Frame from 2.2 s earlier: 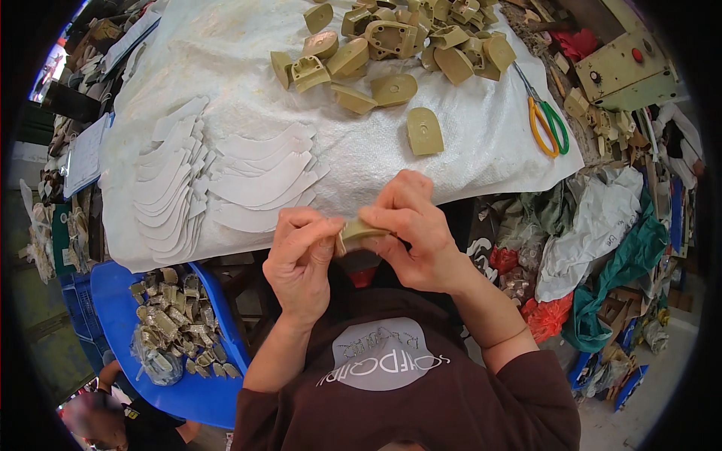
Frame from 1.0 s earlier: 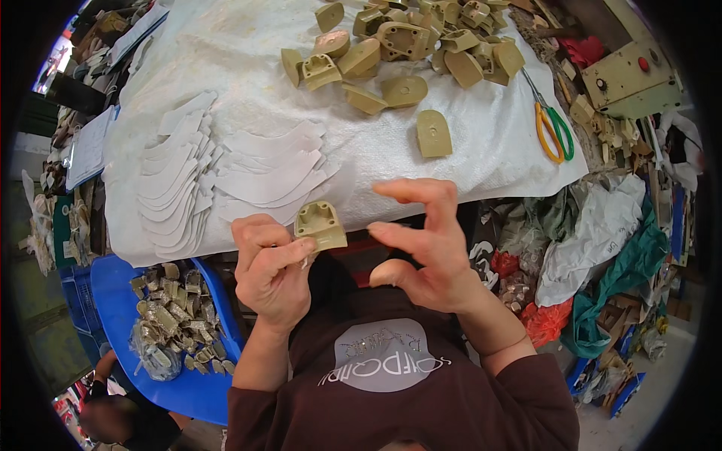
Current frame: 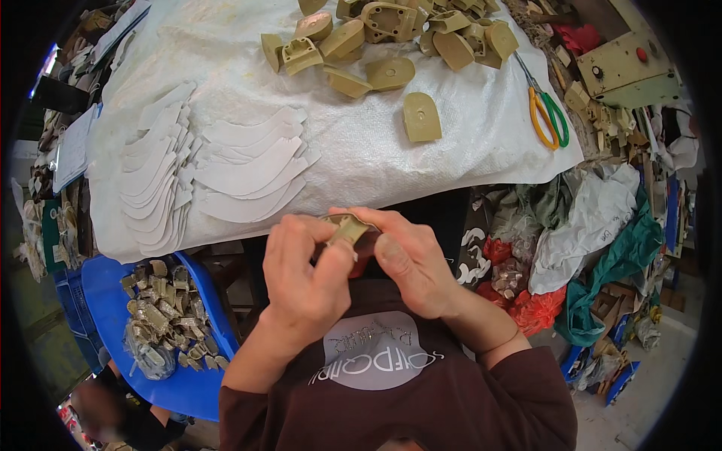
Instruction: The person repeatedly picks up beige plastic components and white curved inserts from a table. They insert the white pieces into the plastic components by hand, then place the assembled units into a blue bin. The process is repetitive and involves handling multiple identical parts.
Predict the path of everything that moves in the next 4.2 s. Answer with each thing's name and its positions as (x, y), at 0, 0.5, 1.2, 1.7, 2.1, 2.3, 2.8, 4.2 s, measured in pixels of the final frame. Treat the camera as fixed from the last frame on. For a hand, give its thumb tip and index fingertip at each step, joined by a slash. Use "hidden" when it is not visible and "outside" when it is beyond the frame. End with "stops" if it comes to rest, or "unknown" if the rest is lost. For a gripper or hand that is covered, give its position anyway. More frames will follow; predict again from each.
beige plastic heel block: (349, 231) (349, 237) (350, 222) (354, 226) (356, 230) (340, 230) (353, 254) (351, 225)
white curved strip with glitter face: (359, 219) (364, 251) (358, 213) (377, 237) (339, 219) (328, 210) (337, 239) (353, 245)
left hand: (343, 247)/(343, 247) (353, 249)/(342, 256) (353, 231)/(341, 224) (355, 241)/(343, 240) (331, 248)/(330, 175) (336, 238)/(319, 174) (323, 247)/(318, 175) (348, 253)/(333, 200)
right hand: (383, 233)/(347, 213) (358, 239)/(341, 190) (355, 225)/(359, 212) (378, 229)/(355, 173) (362, 262)/(366, 173) (346, 265)/(341, 196) (339, 233)/(329, 230) (374, 182)/(352, 192)

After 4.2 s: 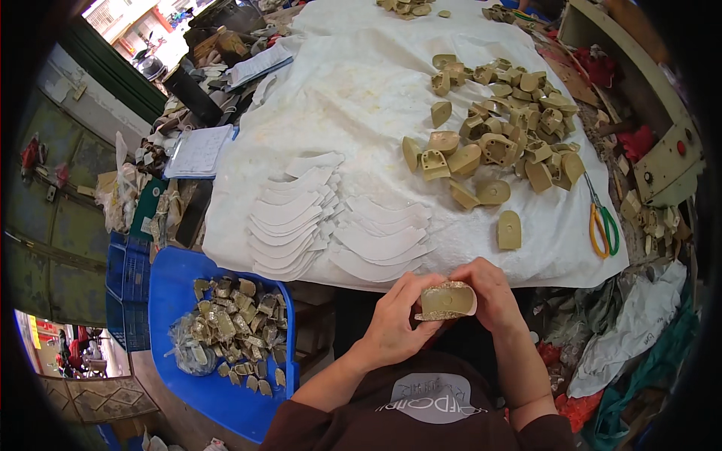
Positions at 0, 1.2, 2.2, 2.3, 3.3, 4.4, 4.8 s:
white curved strip with glitter face: (444, 315) (448, 275) hidden hidden hidden hidden hidden
beige plastic heel block: (509, 230) (509, 230) (509, 230) (509, 230) (522, 235) (453, 299) (442, 286)
white curved strip with glitter face: (378, 247) (378, 247) (369, 244) (368, 244) (401, 264) (405, 287) (414, 282)
left hand: (438, 320)/(440, 279) (453, 300)/(431, 285) (300, 288)/(293, 271) (321, 290)/(318, 274) (403, 267)/(419, 246) (416, 297)/(436, 277) (407, 288)/(413, 272)
right hand: (470, 273)/(452, 277) (449, 290)/(446, 260) (406, 246)/(403, 243) (405, 245)/(402, 242) (527, 249)/(512, 225) (452, 296)/(463, 287) (452, 298)/(450, 286)

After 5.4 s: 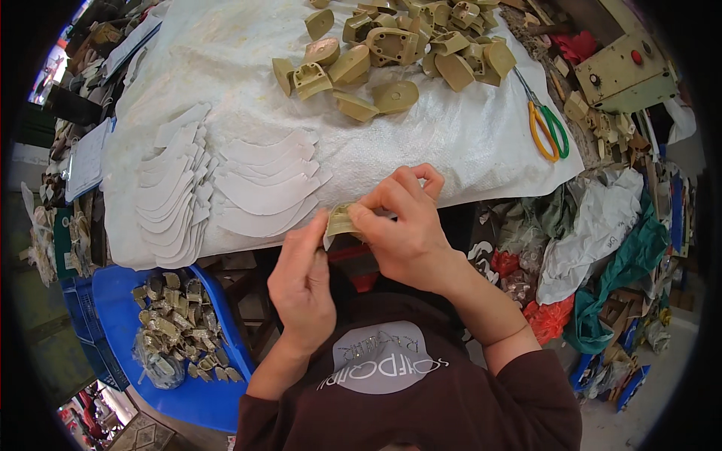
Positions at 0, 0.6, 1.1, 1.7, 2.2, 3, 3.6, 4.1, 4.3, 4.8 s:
beige plastic heel block: (343, 221) (357, 253) (311, 237) (360, 253) (355, 255) (355, 243) (361, 242) (357, 254) (352, 259) (350, 254)
white curved strip with glitter face: (328, 235) (347, 246) (356, 243) (368, 239) (374, 263) (364, 231) (385, 252) (341, 240) stops
left hand: (328, 244)/(328, 218) (353, 251)/(341, 250) (320, 253)/(304, 257) (360, 273)/(358, 274) (353, 265)/(342, 268) (359, 254)/(347, 246) (367, 263)/(356, 253) (346, 256)/(345, 197) (332, 255)/(329, 201) (329, 248)/(316, 193)
right hand: (364, 235)/(356, 221) (364, 270)/(350, 250) (371, 253)/(368, 226) (398, 239)/(369, 238) (377, 243)/(358, 222) (361, 245)/(366, 229) (381, 251)/(370, 199) (360, 286)/(353, 225) (356, 266)/(347, 228) (351, 256)/(329, 233)

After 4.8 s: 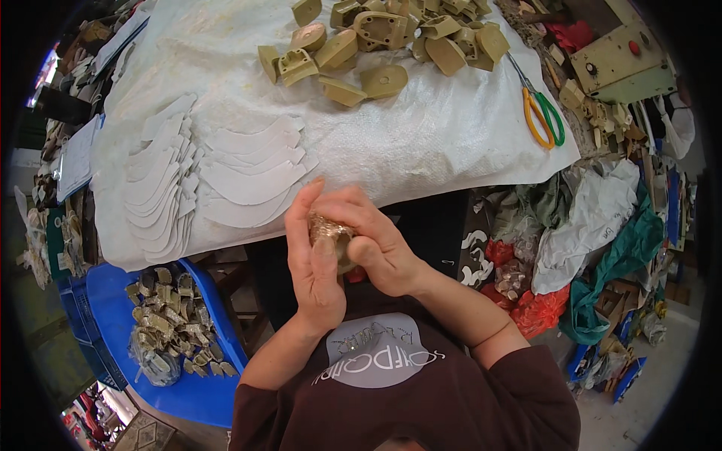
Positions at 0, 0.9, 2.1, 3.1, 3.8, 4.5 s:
beige plastic heel block: (335, 242) (345, 221) (341, 227) (162, 291) hidden hidden
white curved strip with glitter face: (326, 227) (351, 214) (346, 200) hidden hidden hidden
beige plastic heel block: (384, 81) (384, 81) (384, 81) (384, 81) (384, 81) (406, 104)
white curved strip with glitter face: (253, 185) (253, 185) (253, 185) (239, 188) (296, 194) (295, 197)
beige plastic heel block: (342, 91) (342, 91) (342, 91) (342, 91) (342, 91) (376, 125)
left hand: (313, 236)/(302, 180) (366, 254)/(323, 189) (352, 228)/(326, 219) (167, 284)/(148, 274) (287, 226)/(284, 185) (271, 201)/(298, 168)
right hand: (338, 245)/(314, 222) (342, 237)/(341, 195) (360, 206)/(337, 196) (291, 183)/(285, 180) (365, 183)/(362, 186) (415, 117)/(416, 88)

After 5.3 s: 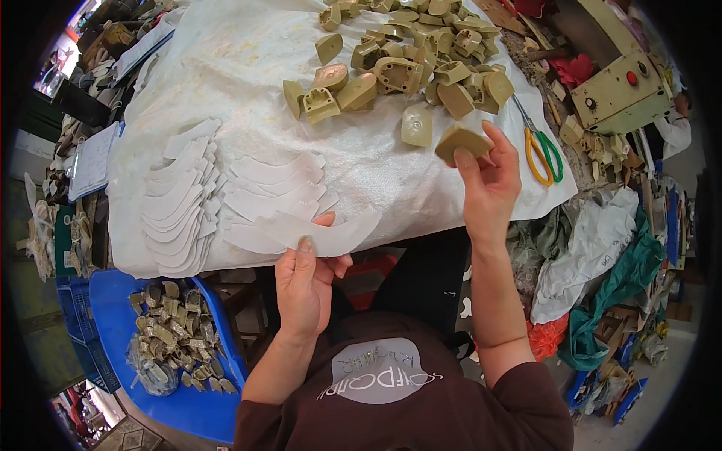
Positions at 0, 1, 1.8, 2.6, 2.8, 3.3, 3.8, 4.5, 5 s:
beige plastic heel block: (463, 144) (365, 267) (355, 251) (368, 275) (330, 252) (359, 282) (352, 266) (363, 267) (361, 258)
white curved strip with glitter face: (319, 237) (303, 265) (339, 258) (356, 260) (362, 259) (379, 255) (357, 253) (376, 264) (370, 246)
left hand: (303, 239)/(327, 217) (332, 272)/(347, 236) (336, 263)/(339, 244) (364, 274)/(356, 275) (329, 269)/(326, 268) (352, 294)/(354, 295) (353, 285)/(352, 282) (355, 275)/(345, 264) (361, 268)/(351, 258)
right hand: (457, 156)/(473, 130) (367, 259)/(379, 248) (374, 266)/(365, 255) (366, 286)/(363, 265) (354, 289)/(359, 254) (406, 248)/(381, 245) (380, 263)/(354, 252) (367, 246)/(356, 218) (365, 261)/(372, 249)

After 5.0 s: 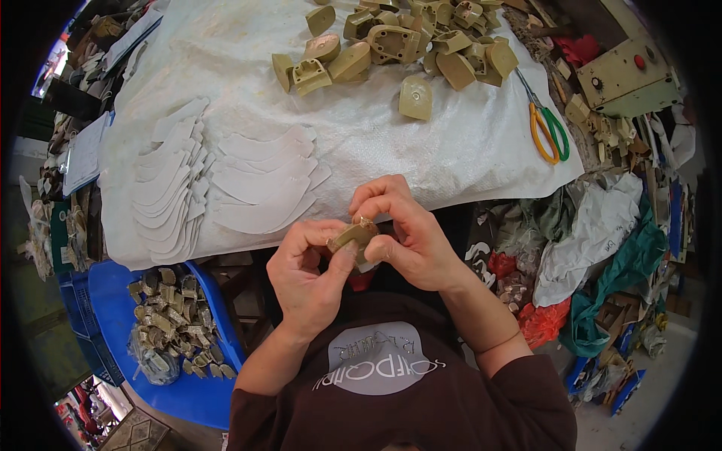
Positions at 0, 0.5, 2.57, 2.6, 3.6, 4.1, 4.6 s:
beige plastic heel block: (353, 237) (362, 242) (345, 230) (352, 235) (363, 244) (351, 234) (241, 260)
white curved strip with glitter face: (362, 223) (382, 249) (343, 218) (349, 220) (359, 219) (355, 208) (253, 251)
left hand: (354, 248)/(343, 237) (365, 257)/(351, 254) (377, 270)/(313, 189) (376, 264)/(319, 191) (372, 246)/(350, 223) (361, 232)/(335, 217) (257, 262)/(222, 243)
right hand: (358, 240)/(366, 226) (376, 254)/(363, 210) (347, 244)/(353, 212) (350, 243)/(356, 211) (378, 214)/(359, 213) (359, 228)/(351, 193) (309, 232)/(299, 204)

